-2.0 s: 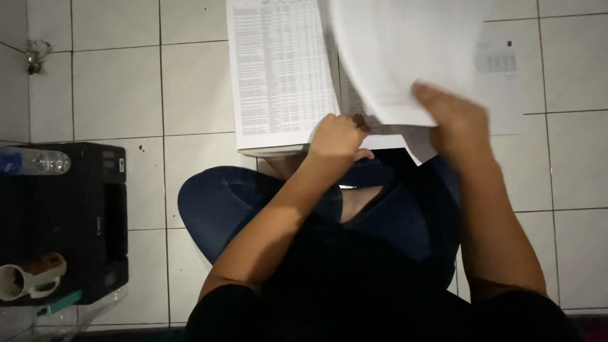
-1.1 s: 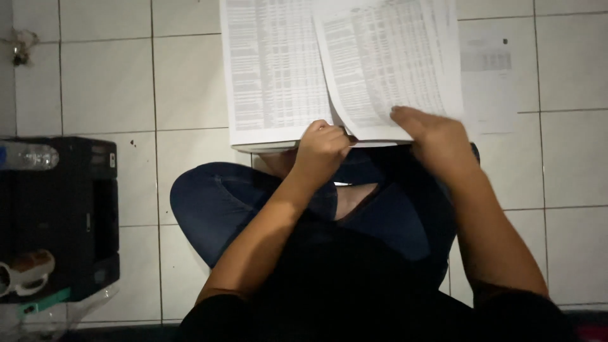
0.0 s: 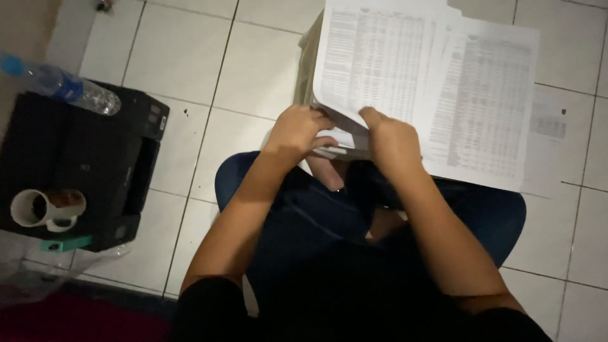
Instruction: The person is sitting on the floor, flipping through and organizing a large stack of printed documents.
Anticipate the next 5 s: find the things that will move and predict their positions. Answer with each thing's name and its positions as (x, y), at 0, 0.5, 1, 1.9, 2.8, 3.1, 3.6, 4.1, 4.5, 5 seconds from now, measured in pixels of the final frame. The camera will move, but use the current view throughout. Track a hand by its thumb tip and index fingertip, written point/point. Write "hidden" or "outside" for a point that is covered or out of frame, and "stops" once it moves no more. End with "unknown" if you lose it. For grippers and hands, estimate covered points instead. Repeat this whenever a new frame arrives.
thick bundle of printed sheets: (380, 62) (389, 56) (435, 93) (461, 87) (461, 82) (504, 98) (479, 80) (475, 96) (509, 66) (495, 113)
left hand: (338, 143)/(331, 129) (338, 103)/(307, 71) (362, 89)/(351, 81) (382, 94)/(387, 66) (404, 107)/(425, 81) (385, 98)/(383, 64) (413, 98)/(423, 64) (393, 74)/(366, 49) (397, 94)/(404, 66) (373, 100)/(399, 78)
right hand: (376, 130)/(362, 113) (391, 122)/(387, 104) (516, 101)/(500, 107) (499, 123)/(524, 106) (486, 122)/(483, 114) (562, 144)/(579, 113) (501, 116)/(497, 118) (537, 121)/(557, 110) (527, 130)/(541, 118) (574, 146)/outside

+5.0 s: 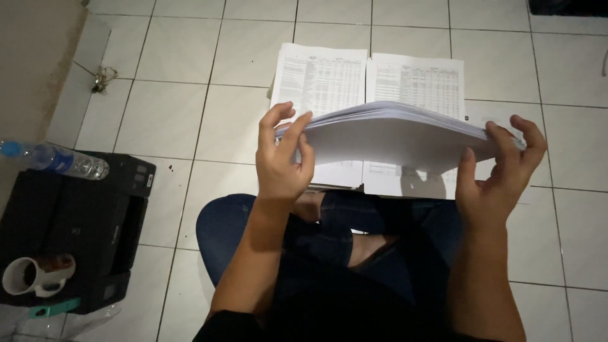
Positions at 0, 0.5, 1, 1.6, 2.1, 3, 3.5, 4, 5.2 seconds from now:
thick bundle of printed sheets: (394, 133) (388, 115) (392, 117) (400, 97) (379, 138) (502, 88) (469, 99) (464, 108) (370, 175)
left hand: (298, 135)/(309, 116) (309, 127)/(289, 109) (300, 140)/(282, 105) (305, 134)/(310, 120) (299, 134)/(294, 122) (418, 113)/(419, 94) (405, 124)/(410, 100) (402, 103)/(380, 73) (367, 221)/(342, 161)
right hand: (472, 151)/(490, 127) (447, 135)/(468, 120) (464, 150)/(477, 123) (441, 143)/(448, 133) (419, 145)/(462, 92) (529, 119)/(531, 107) (465, 140)/(471, 124) (499, 134)/(522, 115) (385, 240)/(390, 218)

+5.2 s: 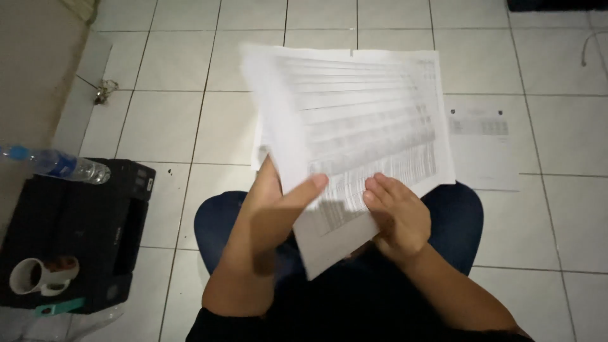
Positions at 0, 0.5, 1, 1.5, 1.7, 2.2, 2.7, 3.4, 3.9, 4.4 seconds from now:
thick bundle of printed sheets: (342, 152) (354, 152) (380, 127) (386, 125) (391, 124) (384, 134) (384, 139) (573, 198) (515, 149) (488, 142)
left hand: (335, 188)/(314, 138) (303, 170)/(316, 135) (312, 130)/(312, 117) (312, 120)/(302, 106) (308, 121)/(302, 111) (306, 139)/(300, 127) (306, 139)/(301, 132) (494, 139)/(503, 145) (450, 162)/(443, 163) (456, 163)/(451, 172)
right hand: (365, 217)/(364, 193) (434, 173)/(415, 169) (436, 142)/(441, 126) (456, 140)/(473, 117) (461, 140)/(478, 117) (453, 154)/(449, 136) (464, 161)/(462, 157) (578, 263)/(575, 271) (518, 189)/(522, 189) (493, 172)/(492, 175)

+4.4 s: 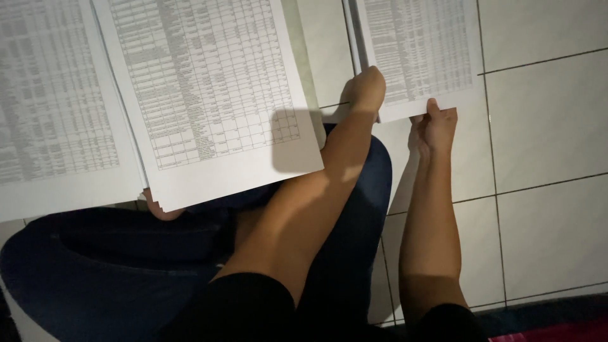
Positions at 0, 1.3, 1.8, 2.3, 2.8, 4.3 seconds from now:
thick bundle of printed sheets: (418, 38) (395, 51) (393, 50) (395, 49) (395, 51) (396, 58)
left hand: (377, 82)/(376, 95) (377, 76)/(367, 85) (375, 74)/(364, 80) (371, 76)/(360, 84) (376, 82)/(377, 89) (377, 82)/(364, 92)
right hand: (425, 88)/(427, 91) (471, 84)/(467, 84) (449, 92)/(448, 78) (423, 126)/(422, 127) (417, 114)/(418, 116) (450, 116)/(449, 117)

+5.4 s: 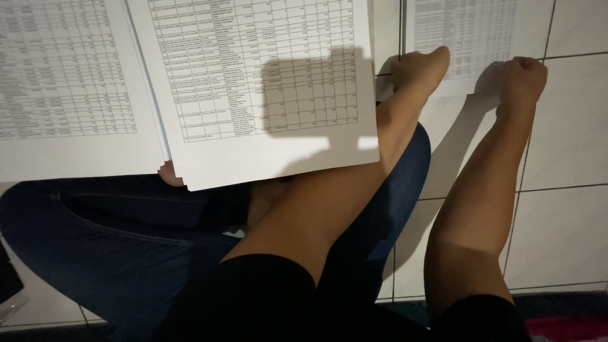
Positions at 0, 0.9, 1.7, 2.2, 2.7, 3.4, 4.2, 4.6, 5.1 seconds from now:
thick bundle of printed sheets: (461, 28) outside stops
thin bundle of printed table sheets: (261, 65) (261, 65) (261, 65) (261, 65) outside outside (73, 15) outside outside
left hand: (438, 56)/(417, 64) (464, 75)/(440, 50) (223, 167)/(215, 126) (218, 135)/(227, 104) (152, 160)/(155, 156) (28, 118)/(30, 118) outside (220, 163)/(199, 133) (224, 145)/(211, 124)
right hand: (513, 70)/(510, 58) (462, 113)/(457, 120) (267, 158)/(272, 113) (268, 153)/(272, 95) (240, 168)/(230, 107) outside (114, 69)/(136, 58) (411, 70)/(397, 70) (283, 121)/(231, 81)

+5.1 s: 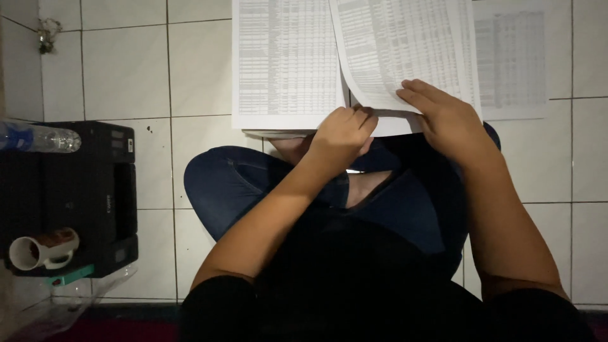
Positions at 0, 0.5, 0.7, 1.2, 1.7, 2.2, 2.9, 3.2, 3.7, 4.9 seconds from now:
thin bundle of printed table sheets: (399, 46) (403, 44) (402, 44) (402, 44) (404, 45) (402, 46) (406, 44) (368, 6) (283, 41) (417, 50)
left hand: (374, 130)/(376, 116) (376, 139)/(373, 120) (372, 128)/(368, 126) (373, 128)/(366, 127) (369, 126)/(361, 130) (367, 128)/(362, 129) (361, 112)/(366, 104) (270, 133)/(261, 105) (255, 122)/(257, 117) (379, 139)/(383, 123)
right hand: (421, 113)/(399, 93) (421, 116)/(401, 98) (423, 114)/(403, 100) (413, 133)/(401, 106) (408, 133)/(399, 108) (407, 136)/(400, 109) (430, 111)/(417, 89) (395, 58)/(376, 31) (267, 124)/(271, 96) (415, 123)/(397, 99)

